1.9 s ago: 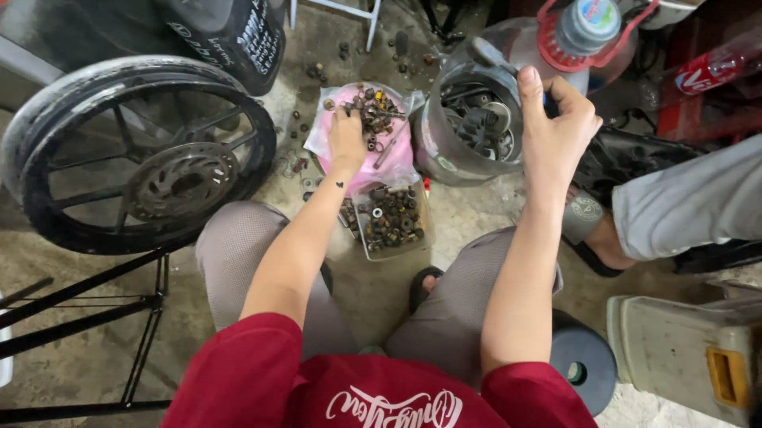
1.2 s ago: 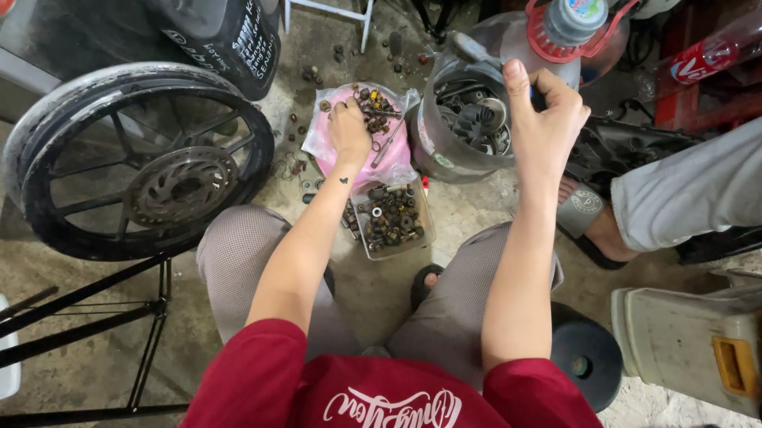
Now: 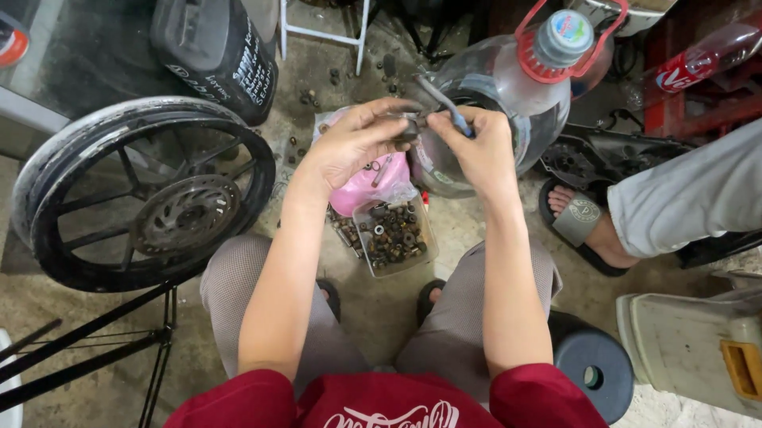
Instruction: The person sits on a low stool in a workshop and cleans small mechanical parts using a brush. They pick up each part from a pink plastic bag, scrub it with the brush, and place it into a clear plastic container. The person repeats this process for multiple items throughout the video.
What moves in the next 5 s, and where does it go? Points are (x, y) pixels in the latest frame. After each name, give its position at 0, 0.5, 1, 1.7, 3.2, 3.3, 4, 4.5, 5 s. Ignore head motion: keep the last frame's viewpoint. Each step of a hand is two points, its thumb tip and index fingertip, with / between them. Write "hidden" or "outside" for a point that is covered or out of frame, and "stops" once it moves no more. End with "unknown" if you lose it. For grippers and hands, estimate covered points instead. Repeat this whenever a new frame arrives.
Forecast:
blue-grey toothbrush: (450, 108) (434, 137) (444, 106) (472, 93) (481, 79) (480, 82) (483, 79) (446, 87) (432, 107)
thick round metal spacer: (411, 125) (389, 105) (399, 96) (401, 93) hidden hidden hidden hidden hidden
round metal bushing: hidden hidden hidden hidden hidden hidden (336, 138) (386, 96) (390, 94)
left hand: (404, 123)/(412, 106) (397, 116)/(390, 89) (408, 105)/(369, 53) (401, 97)/(359, 62) (399, 209)/(395, 204) (392, 195)/(385, 189) (342, 145)/(337, 141) (372, 93)/(383, 96) (374, 93)/(391, 97)
right hand: (429, 122)/(436, 126) (438, 165)/(442, 173) (460, 106)/(465, 112) (486, 98)/(490, 101) (494, 82)/(490, 113) (493, 84)/(488, 113) (499, 82)/(490, 118) (458, 91)/(472, 97) (444, 106)/(448, 111)

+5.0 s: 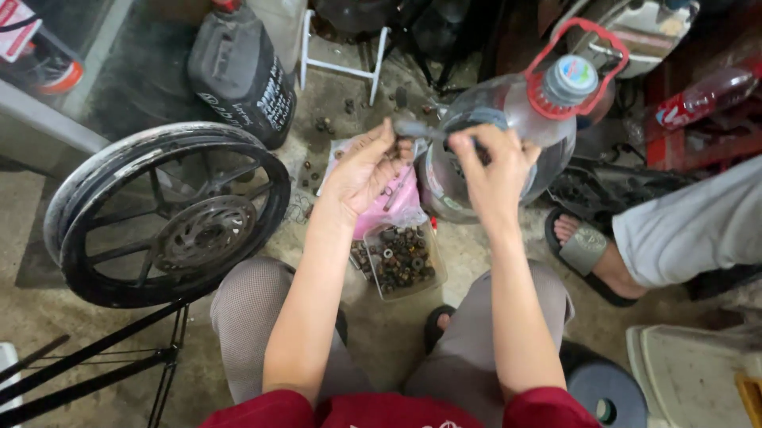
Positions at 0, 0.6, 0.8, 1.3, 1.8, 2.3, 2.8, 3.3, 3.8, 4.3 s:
blue-grey toothbrush: (441, 137) (442, 148) (481, 125) (489, 112) (460, 138) (490, 120) (487, 122) (478, 124) (446, 142) (510, 114)
round metal bushing: (401, 124) (408, 127) (406, 130) (408, 124) (414, 137) hidden hidden hidden hidden hidden
small brownish metal nut: hidden hidden hidden hidden hidden hidden hidden (387, 144) (415, 124) (416, 128)
left hand: (387, 123)/(402, 127) (391, 124)/(408, 129) (391, 124)/(408, 130) (410, 131)/(408, 114) (423, 148)/(386, 87) (391, 215)/(391, 209) (374, 177)/(376, 168) (391, 137)/(386, 134) (401, 136)/(410, 125) (404, 131)/(412, 119)
right hand: (452, 136)/(455, 141) (450, 145)/(463, 147) (488, 125)/(492, 133) (503, 118)/(493, 144) (469, 142)/(477, 142) (497, 122)/(503, 149) (499, 127)/(498, 157) (494, 126)/(491, 152) (456, 141)/(467, 146) (520, 121)/(520, 129)

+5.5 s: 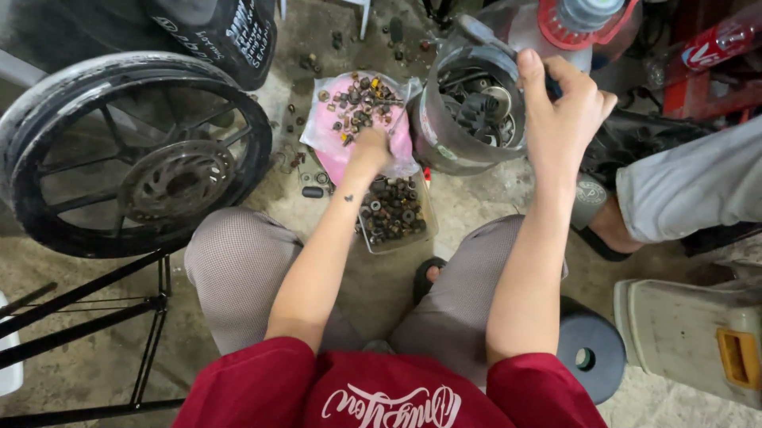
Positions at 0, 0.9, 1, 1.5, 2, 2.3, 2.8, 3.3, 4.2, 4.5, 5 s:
blue-grey toothbrush: (507, 50) (489, 58) (480, 63) (497, 67) (443, 80) (419, 97) (357, 119) (328, 113) (375, 101) (427, 119) (468, 72)
metal sleeve with shiny end: hidden hidden hidden (399, 66) (364, 82) (354, 106) (261, 128) (176, 162) (259, 117) (346, 124) hidden
left hand: (387, 164)/(386, 155) (386, 98)/(381, 88) (406, 60)/(397, 47) (386, 70)/(391, 55) (355, 90)/(352, 60) (348, 129)/(340, 92) (257, 148)/(252, 125) (163, 183)/(143, 154) (260, 138)/(246, 109) (349, 135)/(327, 101) (367, 161)/(360, 152)
right hand: (521, 52)/(523, 88) (503, 66)/(503, 95) (494, 63)/(499, 78) (513, 64)/(514, 78) (456, 82)/(464, 80) (433, 99)/(437, 98) (365, 122)/(361, 111) (339, 103)/(338, 90) (403, 98)/(397, 82) (437, 127)/(447, 111) (471, 78)/(496, 83)

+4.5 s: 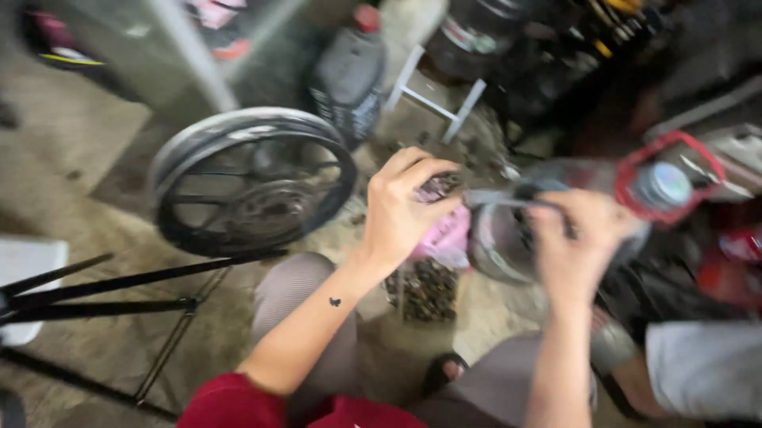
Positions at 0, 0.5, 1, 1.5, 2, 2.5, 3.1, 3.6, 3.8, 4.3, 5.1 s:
blue-grey toothbrush: (519, 203) (560, 173) (553, 186) (560, 189) (558, 180) (560, 181) (582, 174) (540, 194) (584, 187) (592, 165) (584, 179)
brass-colored flanged nut: hidden hidden hidden hidden hidden (490, 128) (511, 164) (511, 161) (508, 166) (505, 162) (515, 153)
left hand: (458, 199)/(452, 169) (437, 216)/(433, 207) (412, 174)/(415, 171) (404, 152)/(404, 150) (404, 145)/(391, 140) (498, 119)/(494, 128) (526, 147)/(526, 154) (525, 145)/(525, 153) (521, 149)/(523, 157) (517, 143)/(529, 148) (529, 137)/(515, 150)
right hand: (527, 213)/(539, 202) (563, 179)/(584, 189) (563, 185)/(572, 201) (575, 186)/(578, 205) (573, 182)/(576, 197) (575, 182)/(570, 195) (587, 177)/(601, 186) (543, 190)/(559, 199) (597, 182)/(595, 199) (597, 175)/(606, 185) (587, 181)/(602, 187)

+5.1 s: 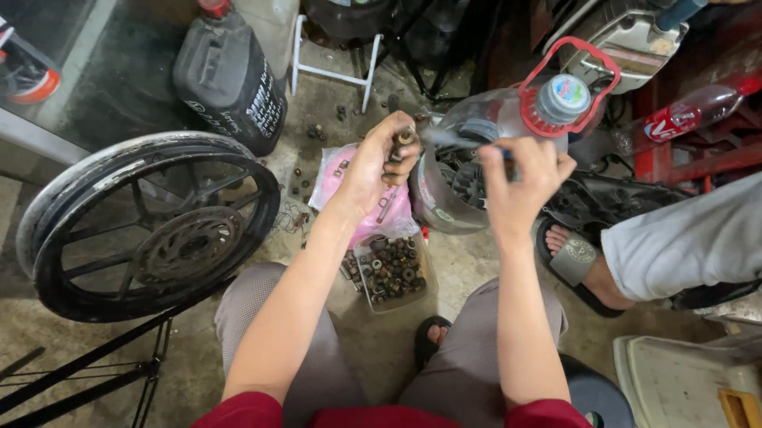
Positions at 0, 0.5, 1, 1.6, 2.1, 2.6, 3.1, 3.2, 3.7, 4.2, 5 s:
blue-grey toothbrush: (470, 144) (463, 142) (475, 136) (483, 136) (462, 147) (469, 137) (513, 117) (500, 122) (492, 126) (490, 127) (481, 132)
brass-colored flanged nut: (405, 137) (414, 128) (416, 131) (409, 139) (421, 125) (407, 120) (403, 141) hidden hidden hidden hidden
small grey metal nut: hidden hidden hidden hidden hidden hidden hidden hidden hidden (420, 160) (428, 129)
left hand: (411, 118)/(404, 134) (409, 109)/(402, 130) (403, 106)/(410, 139) (404, 104)/(406, 142) (412, 111)/(401, 137) (400, 110)/(377, 141) (409, 129)/(405, 149) (408, 175)/(401, 181) (403, 236)/(395, 227) (416, 174)/(434, 158) (437, 143)/(381, 85)
right hand: (471, 144)/(489, 146) (468, 141)/(484, 145) (484, 136)/(489, 145) (494, 127)/(494, 147) (464, 148)/(487, 144) (464, 142)/(493, 144) (522, 122)/(525, 131) (508, 128)/(516, 139) (500, 132)/(508, 142) (500, 132)/(508, 143) (490, 138)/(497, 139)

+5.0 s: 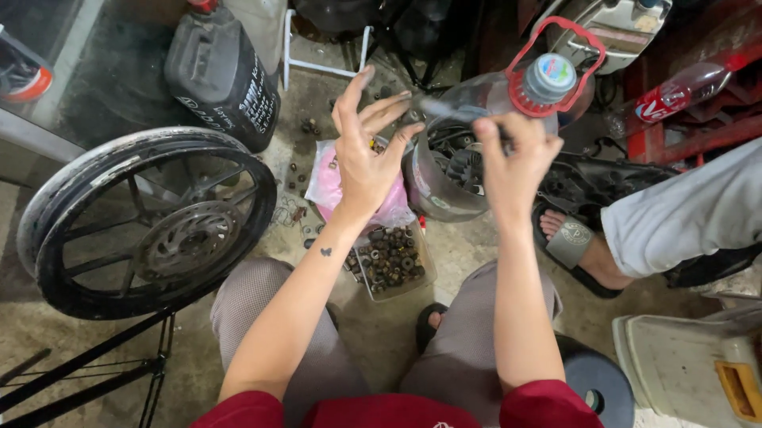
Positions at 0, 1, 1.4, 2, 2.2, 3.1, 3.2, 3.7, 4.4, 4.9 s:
blue-grey toothbrush: (467, 118) (474, 118) (502, 101) (472, 114) (469, 115) (477, 117) (477, 115) (476, 111) (472, 112) (459, 122)
small grey metal nut: (414, 117) (401, 126) hidden hidden hidden hidden hidden hidden hidden hidden
left hand: (424, 130)/(366, 74) (393, 119)/(390, 123) (411, 201)/(405, 202) (345, 160)/(346, 142) (341, 158)/(345, 140) (338, 164)/(331, 155) (337, 165)/(334, 160) (335, 162)/(332, 146) (342, 154)/(345, 159) (379, 105)/(382, 107)
right hand: (477, 123)/(483, 125) (475, 122)/(497, 119) (514, 106)/(516, 117) (479, 116)/(489, 125) (478, 120)/(484, 130) (484, 118)/(492, 128) (483, 117)/(490, 128) (484, 116)/(491, 129) (481, 115)/(489, 124) (469, 120)/(473, 128)

